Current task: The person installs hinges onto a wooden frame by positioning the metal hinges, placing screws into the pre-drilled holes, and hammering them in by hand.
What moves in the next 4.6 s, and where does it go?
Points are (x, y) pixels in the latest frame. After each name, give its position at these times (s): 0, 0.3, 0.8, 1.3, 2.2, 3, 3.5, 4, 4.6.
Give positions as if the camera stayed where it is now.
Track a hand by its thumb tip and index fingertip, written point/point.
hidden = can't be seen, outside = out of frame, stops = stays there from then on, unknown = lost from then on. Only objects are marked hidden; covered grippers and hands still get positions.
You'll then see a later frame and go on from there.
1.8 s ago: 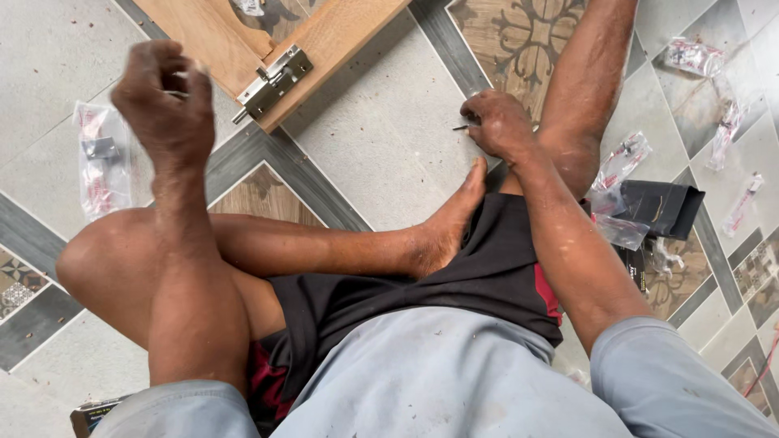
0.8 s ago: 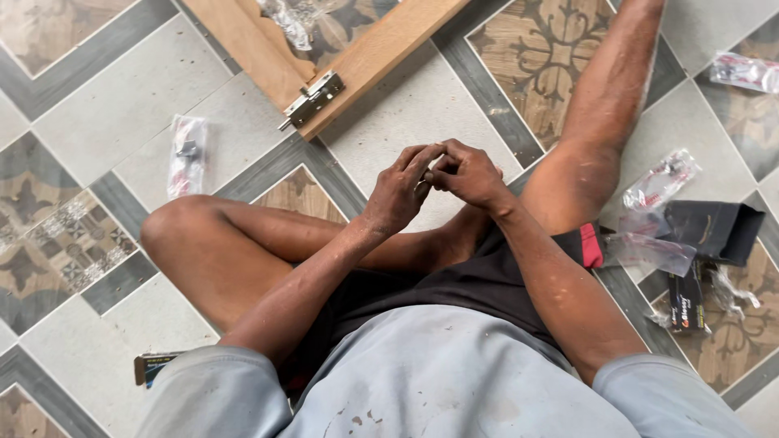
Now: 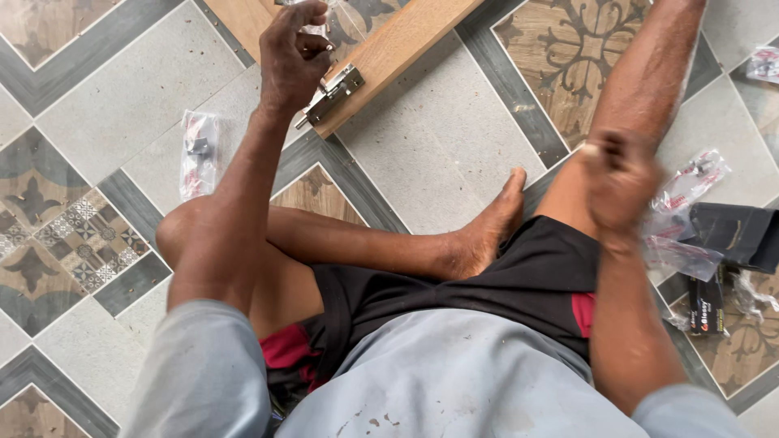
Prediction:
hammer with wooden handle: hidden hidden hidden hidden (518, 229) (417, 132) (419, 122) (414, 96) (413, 134)
small metal screw: (330, 49) (341, 66) (345, 67) (342, 65) (352, 74) (347, 70) stops
left hand: (322, 42)/(323, 13) (337, 58)/(337, 30) (346, 64)/(345, 33) (344, 65)/(344, 29) (341, 65)/(334, 3) (332, 63)/outside (331, 67)/outside (344, 92)/(301, 17) (344, 94)/(299, 13)
right hand: (591, 140)/(599, 139) (663, 250)/(682, 248) (626, 297)/(630, 288) (610, 290)/(619, 281) (509, 253)/(510, 209) (426, 180)/(421, 129) (424, 169)/(421, 118) (417, 159)/(413, 107) (414, 172)/(397, 123)

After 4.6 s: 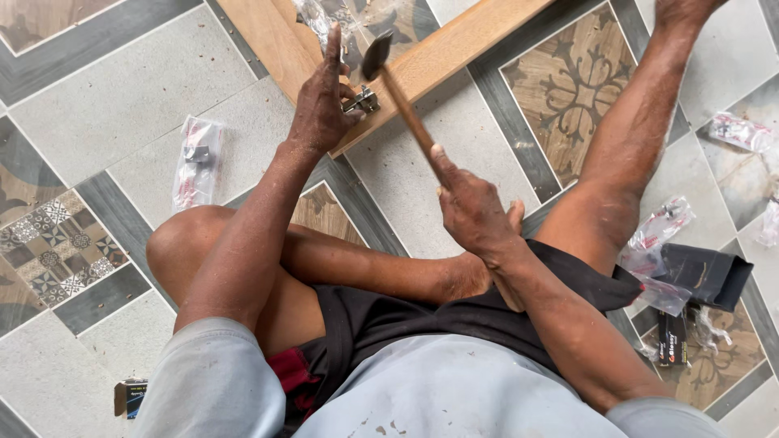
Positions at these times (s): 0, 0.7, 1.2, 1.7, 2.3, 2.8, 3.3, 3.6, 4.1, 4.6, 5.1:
hammer with wooden handle: (435, 158) (499, 242) (489, 225) stops
metal sliding bolt latch: (353, 106) (355, 116) (357, 114) (358, 112) (334, 108) (331, 114) (355, 101) (352, 103) (359, 98) stops
thin metal nail: hidden hidden hidden hidden hidden (628, 213) (530, 135) (449, 70) (351, 86) (359, 87) (360, 86)
left hand: (364, 115)/(338, 36) (360, 118)/(327, 40) (360, 100)/(335, 21) (362, 112)/(333, 48) (348, 117)/(311, 51) (360, 109)/(339, 44) (359, 99)/(329, 25) (349, 102)/(313, 28) (346, 97)/(304, 29) stops
right hand: (439, 195)/(429, 147) (411, 138)/(416, 126) (360, 92)/(358, 84) (374, 87)/(374, 81) (512, 140)/(509, 132) (649, 208)/(649, 203) (683, 161)/(683, 155) (448, 69)/(450, 71) (332, 79)/(331, 76) (343, 82)/(344, 76) (334, 78)/(340, 70)

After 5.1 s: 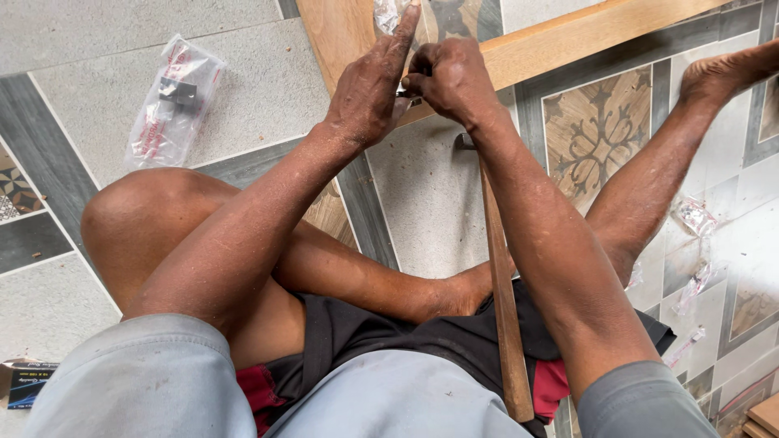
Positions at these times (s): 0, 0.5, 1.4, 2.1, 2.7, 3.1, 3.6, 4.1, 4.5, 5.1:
hammer with wooden handle: (500, 268) (501, 266) (493, 226) (553, 185) (734, 242) (592, 195) (637, 208) (696, 230) (585, 195) (492, 211)
left hand: (408, 99)/(410, 9) (404, 98)/(420, 10) (409, 108)/(385, 9) (411, 116)/(386, 14) (406, 114)/(381, 19) (403, 112)/(378, 13) (409, 112)/(380, 13) (409, 104)/(377, 7) (407, 109)/(380, 5) (407, 106)/outside
right hand: (405, 74)/(413, 67) (484, 251)/(518, 214) (489, 282)/(520, 246) (524, 285)/(572, 251) (552, 298)/(618, 298) (529, 297)/(564, 276) (542, 290)/(611, 283) (540, 292)/(601, 294) (518, 284)/(575, 271) (485, 270)/(520, 240)

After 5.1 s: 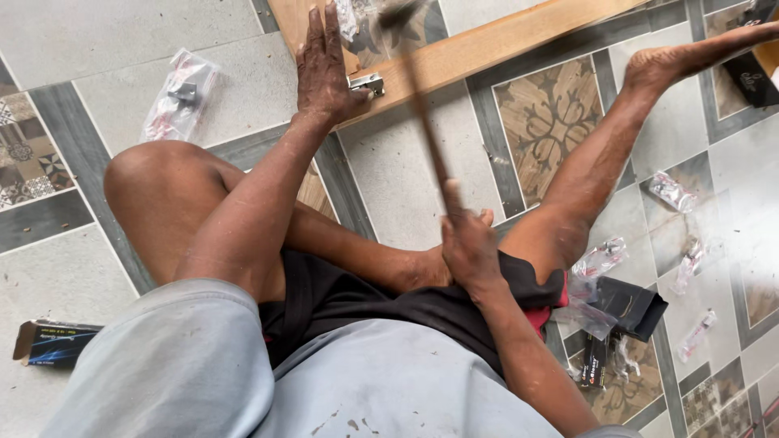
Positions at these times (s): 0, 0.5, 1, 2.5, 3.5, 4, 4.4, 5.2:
hammer with wooden handle: (435, 152) (532, 164) (497, 197) (485, 212) stops
metal sliding bolt latch: (359, 88) (356, 88) (355, 85) (347, 94) stops
left hand: (371, 95)/(326, 6) (303, 59)/(278, 27) (327, 94)/(319, 111) (328, 103)/(325, 119) (318, 80)/(309, 105) (512, 214)/(515, 251) (521, 222)/(508, 239) (520, 227)/(506, 234)
right hand: (448, 215)/(467, 178) (507, 221)/(508, 211) (495, 224)/(521, 196) (356, 90)/(350, 75) (443, 122)/(451, 96) (599, 263)/(614, 256) (647, 306)/(651, 299) (596, 305)/(604, 326)

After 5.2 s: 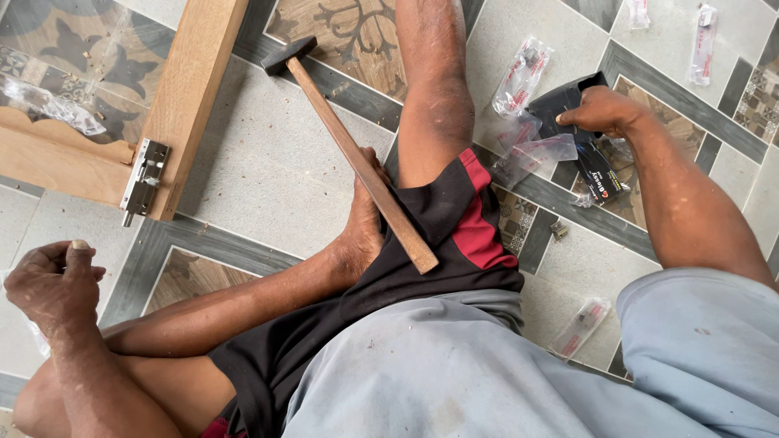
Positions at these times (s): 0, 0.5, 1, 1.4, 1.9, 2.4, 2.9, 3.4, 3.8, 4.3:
hammer with wooden handle: (351, 151) (351, 151) (351, 151) (351, 151) (351, 151) (351, 151) (351, 151) (351, 151) (350, 178) (349, 178)
small metal screw: hidden hidden hidden hidden hidden (216, 264) (219, 265) (85, 273) (102, 273) (105, 268)
left hand: (358, 168)/(380, 165) (368, 180)/(373, 168) (65, 255)/(66, 259) (52, 258)/(53, 260) (58, 246)/(43, 238) (221, 269)/(175, 256) (210, 272)/(183, 250) (81, 262)/(51, 259) (107, 260)/(79, 254) (110, 256)/(84, 253)
right hand: (561, 119)/(586, 131) (574, 107)/(578, 96) (583, 64)/(593, 56) (331, 42)/(333, 36) (356, 60)/(356, 56) (226, 245)/(225, 253) (227, 246)/(226, 255) (267, 225)/(272, 210) (310, 192)/(317, 152) (309, 200)/(314, 166)

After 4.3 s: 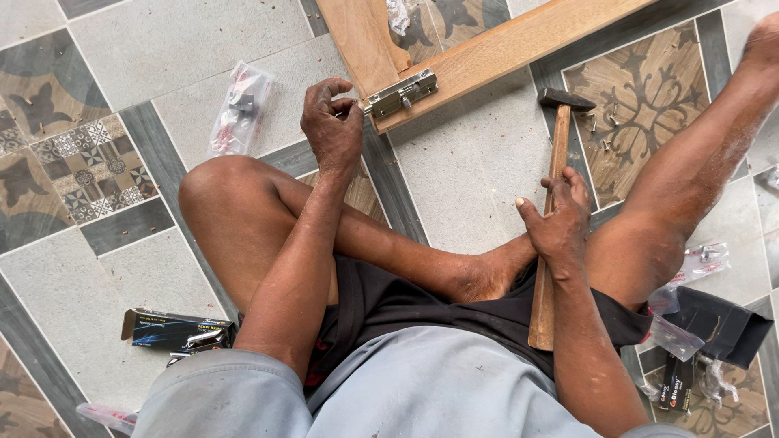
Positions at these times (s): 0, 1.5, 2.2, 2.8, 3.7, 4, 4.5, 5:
hammer with wooden handle: (553, 213) (463, 238) (463, 237) (480, 243) (488, 208) (477, 206) (458, 206) (452, 212)
small metal screw: (344, 111) (375, 95) (377, 94) (374, 94) (373, 100) stops
left hand: (355, 106)/(348, 88) (374, 91)/(374, 72) (375, 91)/(376, 71) (374, 93)/(377, 72) (368, 91)/(386, 52) (365, 90)/(387, 39) (369, 91)/(387, 31) (370, 91)/(383, 21)
right hand: (518, 202)/(543, 183) (452, 239)/(444, 196) (451, 237)/(444, 194) (465, 245)/(464, 202) (496, 282)/(494, 229) (488, 257)/(495, 209) (466, 244)/(472, 195) (455, 247)/(459, 202)

